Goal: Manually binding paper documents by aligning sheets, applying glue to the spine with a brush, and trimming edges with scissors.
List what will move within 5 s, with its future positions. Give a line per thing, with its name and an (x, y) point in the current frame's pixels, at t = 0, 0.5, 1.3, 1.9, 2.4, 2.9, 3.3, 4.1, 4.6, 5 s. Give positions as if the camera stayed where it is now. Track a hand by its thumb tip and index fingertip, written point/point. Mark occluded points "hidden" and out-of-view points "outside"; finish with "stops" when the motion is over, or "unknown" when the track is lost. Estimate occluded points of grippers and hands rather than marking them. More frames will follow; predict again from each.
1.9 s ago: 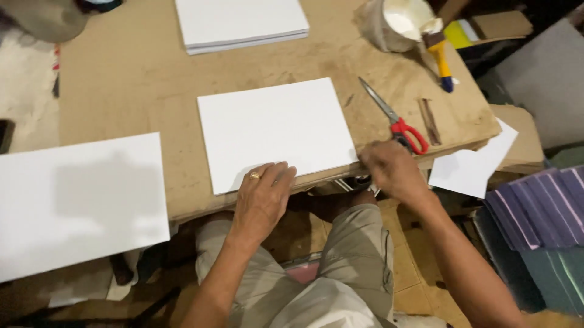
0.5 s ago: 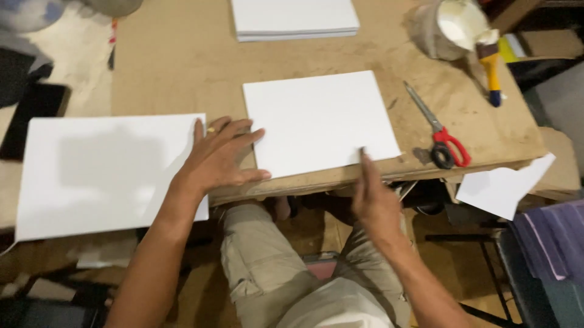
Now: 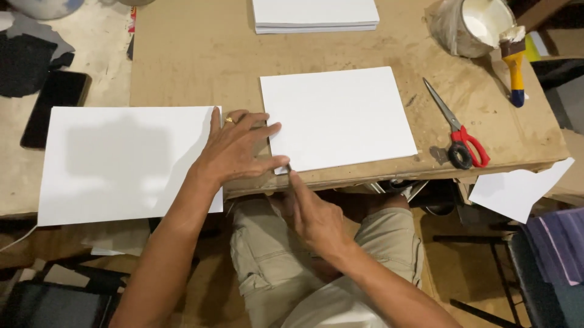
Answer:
thin white paper booklet: (337, 119) (337, 119) (337, 119) (337, 119) (337, 119) (337, 119) (340, 115) (396, 109) (362, 160) (358, 164)
red and black scissors: (458, 130) (458, 130) (458, 130) (458, 130) (458, 130) (458, 130) (456, 133) (422, 210) (405, 247) (421, 266)
flat brown wooden stick: (290, 173) (295, 187) (290, 182) (493, 128) (496, 144) stops
left hand: (289, 162)/(278, 130) (280, 156)/(280, 129) (284, 178)/(280, 130) (284, 181)/(275, 132) (283, 177)/(287, 173) (288, 180)/(290, 172) (343, 173)/(338, 136) (401, 108)/(397, 107) (352, 188)/(341, 177) (417, 217)/(395, 199)
right hand: (296, 202)/(290, 174) (291, 205)/(281, 173) (296, 209)/(287, 168) (492, 140)/(505, 128) (301, 183)/(286, 172) (420, 165)/(415, 156) (459, 157)/(470, 144) (401, 232)/(402, 229) (389, 270)/(394, 271) (430, 293)/(408, 298)

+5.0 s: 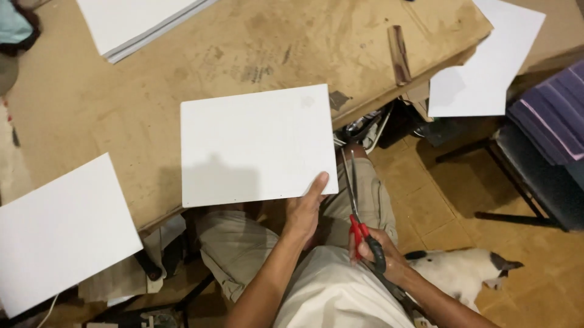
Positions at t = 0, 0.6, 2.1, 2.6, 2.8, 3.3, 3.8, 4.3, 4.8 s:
thin white paper booklet: (257, 146) (261, 144) (261, 147) (262, 148) (263, 148) (262, 149) (262, 148) (271, 167) (272, 169)
red and black scissors: (356, 219) (349, 217) (345, 220) (346, 215) (344, 214) (346, 216) (346, 216) (353, 210) (353, 215)
left hand: (325, 176)/(314, 162) (331, 169)/(317, 157) (331, 170)/(313, 158) (332, 171)/(315, 159) (333, 170)/(318, 160) (332, 172)/(315, 158) (298, 180)/(296, 207) (303, 195)/(283, 181) (303, 198)/(288, 182)
right hand: (360, 246)/(353, 254) (355, 246)/(348, 257) (338, 248)/(350, 255) (340, 242)/(346, 248) (337, 240)/(346, 247) (336, 242)/(355, 254) (337, 241)/(357, 251) (339, 231)/(348, 241) (338, 233)/(361, 245)

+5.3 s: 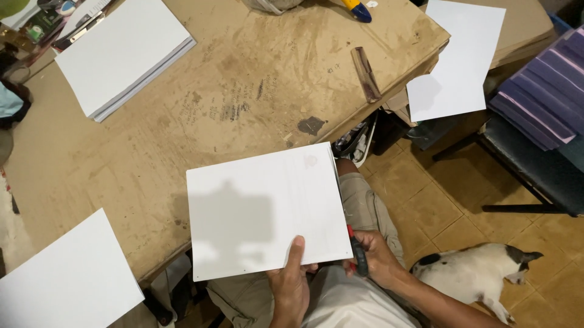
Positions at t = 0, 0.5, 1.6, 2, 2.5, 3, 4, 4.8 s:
thin white paper booklet: (266, 211) (269, 221) (213, 184) (214, 188) (215, 189) (216, 189) (223, 194) (234, 203)
red and black scissors: (350, 231) (351, 228) (356, 229) (325, 249) (313, 251) (312, 249) (313, 244) (327, 247)
left hand: (300, 239)/(285, 228) (302, 248)/(288, 234) (253, 230)/(254, 235) (281, 214)/(267, 205) (281, 219)/(267, 212) (281, 219)/(271, 214) (262, 234)/(264, 270) (271, 247)/(275, 244)
right hand: (341, 253)/(344, 256) (341, 243)/(346, 257) (353, 260)/(363, 263) (335, 277)/(344, 284) (323, 278)/(331, 289) (315, 279)/(325, 282) (314, 273)/(331, 281) (333, 278)/(344, 292)

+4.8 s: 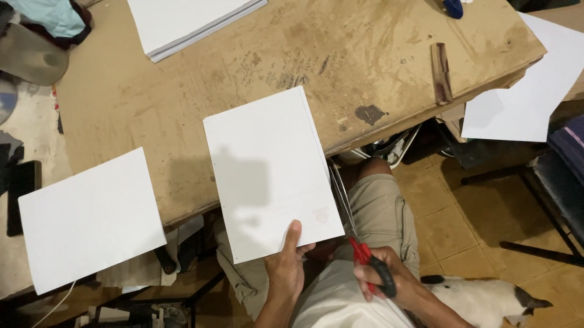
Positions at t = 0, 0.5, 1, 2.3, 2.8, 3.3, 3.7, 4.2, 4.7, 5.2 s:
thin white paper booklet: (270, 175) (271, 176) (283, 207) hidden hidden (280, 219) (265, 140) (264, 143) (272, 152) (271, 153)
red and black scissors: (355, 241) (359, 254) (352, 241) (356, 242) (357, 238) (370, 221) (388, 220) (377, 232) (365, 227) (361, 222)
left hand: (298, 226)/(299, 225) (300, 226)/(301, 225) (308, 258)/(288, 250) unknown
right hand: (355, 272)/(364, 288) (360, 285)/(375, 302) (347, 266)/(347, 270) (341, 261)/(346, 268) (341, 256)/(345, 261) (354, 240)/(364, 253) (372, 236)/(381, 251) (377, 261)/(379, 274) (369, 253)/(371, 272) (357, 251)/(363, 261)

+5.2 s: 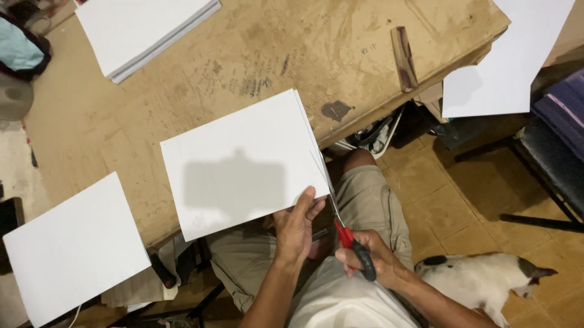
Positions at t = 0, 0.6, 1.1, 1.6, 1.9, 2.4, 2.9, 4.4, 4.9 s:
thin white paper booklet: (242, 165) (242, 168) (250, 181) (255, 193) (253, 194) (259, 215) (260, 219) (205, 131) (143, 174)
red and black scissors: (339, 223) (344, 235) (340, 226) (346, 235) (347, 241) (347, 229) (348, 233) (316, 112) (330, 63)
left hand: (311, 190)/(298, 176) (311, 191)/(303, 182) (288, 208)/(289, 214) (294, 220)/(297, 224) (293, 220)/(294, 218) (298, 242)/(280, 225) (300, 246)/(283, 231) (167, 112)/(166, 89) (187, 253)/(145, 226)
right hand: (337, 254)/(346, 262) (335, 256)/(361, 263) (336, 251)/(352, 263) (337, 252)/(361, 262) (347, 268)/(359, 280) (347, 253)/(347, 252) (345, 253)/(348, 255) (354, 89)/(363, 85) (364, 64)/(360, 49)

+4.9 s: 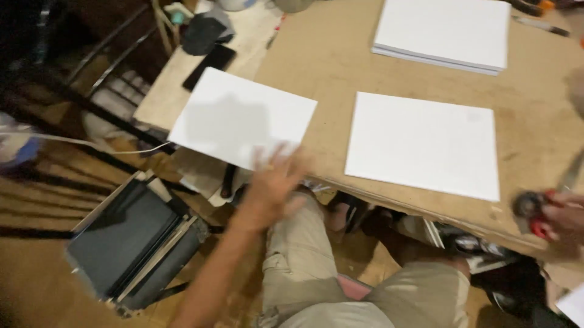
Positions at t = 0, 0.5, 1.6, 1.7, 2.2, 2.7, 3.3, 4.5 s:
red and black scissors: (557, 193) (570, 188) stops
white paper sheet: (242, 121) (243, 119) (445, 132) (443, 128) (440, 129) (420, 145) (410, 144) (411, 145)
left hand: (304, 201)/(313, 159) (270, 151)/(280, 131) (339, 126)/(318, 102) (337, 127)/(316, 100) (342, 144)/(336, 139) (338, 150)/(332, 133) (333, 170)/(337, 165) (343, 174)/(344, 170)
right hand: (546, 210)/(550, 197) (449, 185)/(481, 173) outside/(511, 170) (477, 253)/(468, 203) (487, 167)/(493, 167) (464, 169)/(469, 165) (477, 181)/(484, 171) (472, 213)/(469, 210)

